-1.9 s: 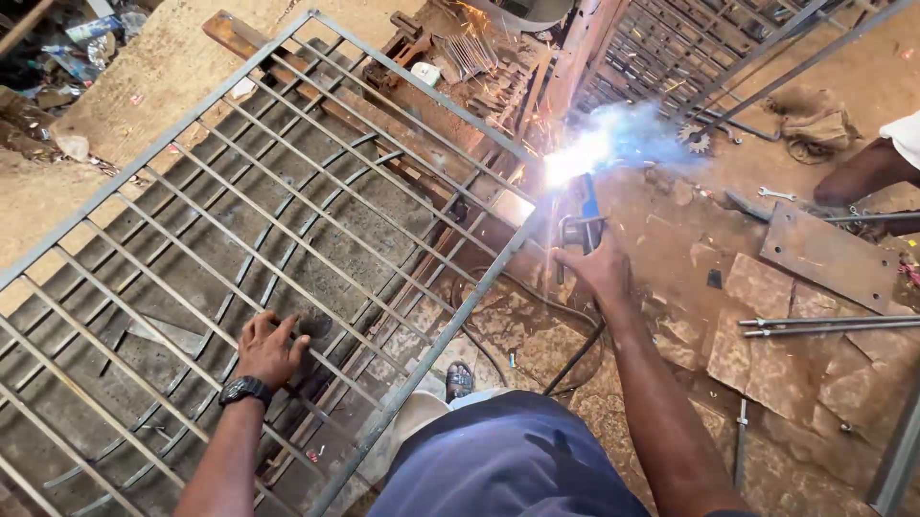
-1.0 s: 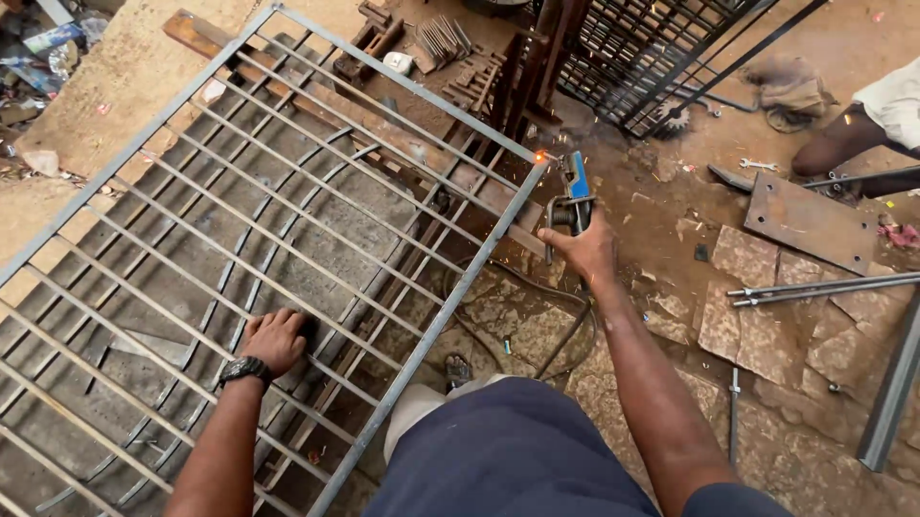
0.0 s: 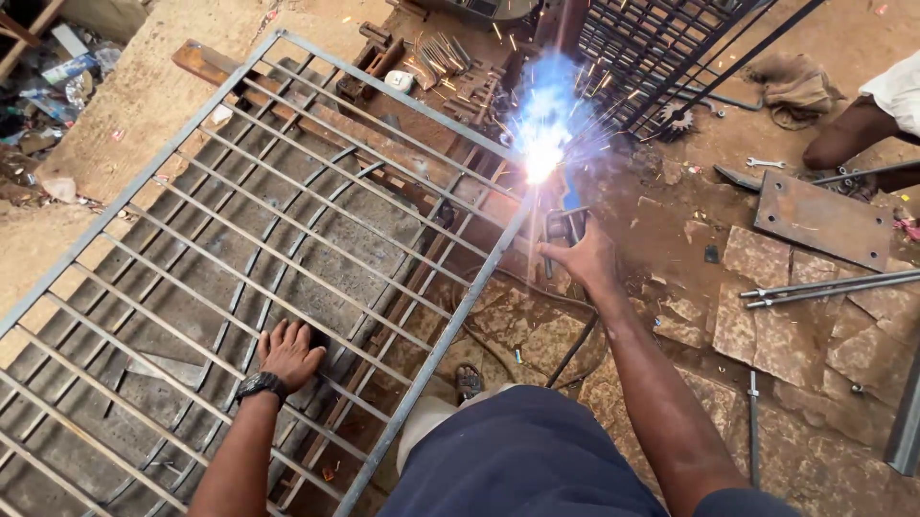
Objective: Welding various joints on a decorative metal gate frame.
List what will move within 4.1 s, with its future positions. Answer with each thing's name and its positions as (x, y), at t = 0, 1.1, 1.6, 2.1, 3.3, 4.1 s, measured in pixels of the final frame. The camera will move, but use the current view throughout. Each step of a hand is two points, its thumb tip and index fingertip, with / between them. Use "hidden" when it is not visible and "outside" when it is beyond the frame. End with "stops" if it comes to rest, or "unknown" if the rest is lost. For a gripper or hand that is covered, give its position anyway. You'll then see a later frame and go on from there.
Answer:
left hand: (321, 350)/(305, 325) (323, 345)/(305, 323) (324, 344)/(306, 321) (326, 342)/(308, 321) (326, 329)/(302, 314) (324, 326)/(298, 312)

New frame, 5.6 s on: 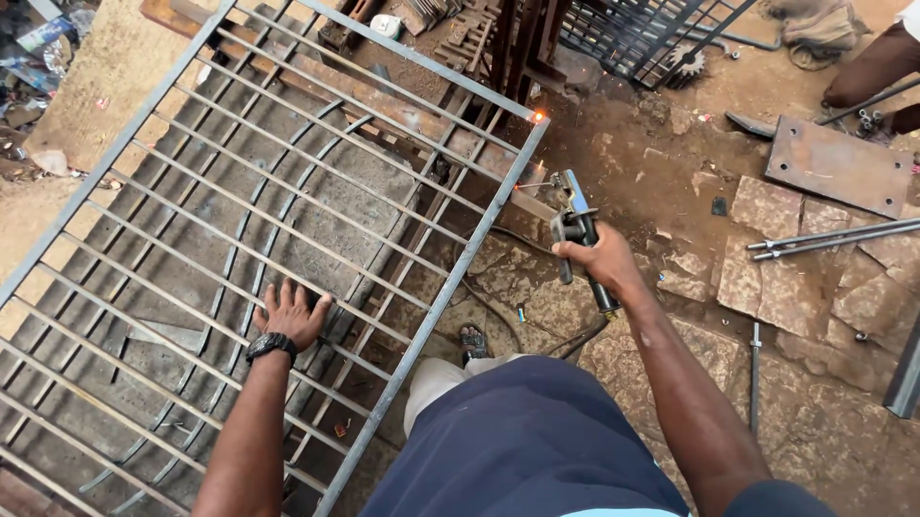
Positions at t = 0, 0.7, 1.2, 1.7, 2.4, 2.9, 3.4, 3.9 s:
blue and black welding electrode holder: (584, 224) (598, 234) (598, 240) (601, 241) (598, 242) (596, 244) (590, 236) (580, 214)
left hand: (328, 298)/(301, 283) (326, 294)/(299, 280) (321, 293)/(293, 279) (316, 291)/(290, 281) (315, 312)/(297, 287) (313, 293)/(285, 277) (312, 289)/(285, 273) (306, 273)/(279, 262)
right hand: (559, 251)/(574, 240) (589, 234)/(581, 241) (597, 230)/(587, 233) (600, 235)/(589, 237) (597, 237)/(584, 239) (594, 236)/(580, 240) (580, 234)/(574, 238) (556, 239)/(573, 222)

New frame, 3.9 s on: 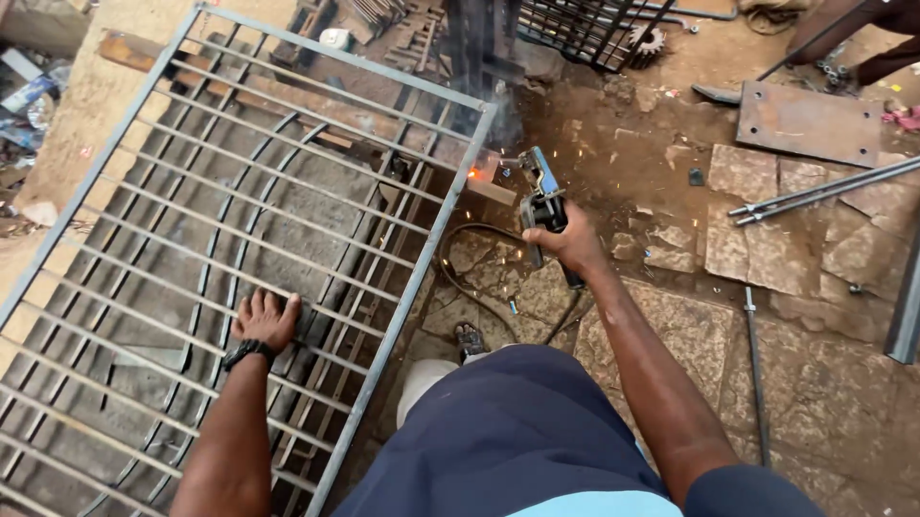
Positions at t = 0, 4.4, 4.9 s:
blue and black welding electrode holder: (551, 204) (477, 188) (473, 186)
right hand: (529, 231)/(547, 213) (471, 231)/(489, 169) (466, 228)/(487, 165)

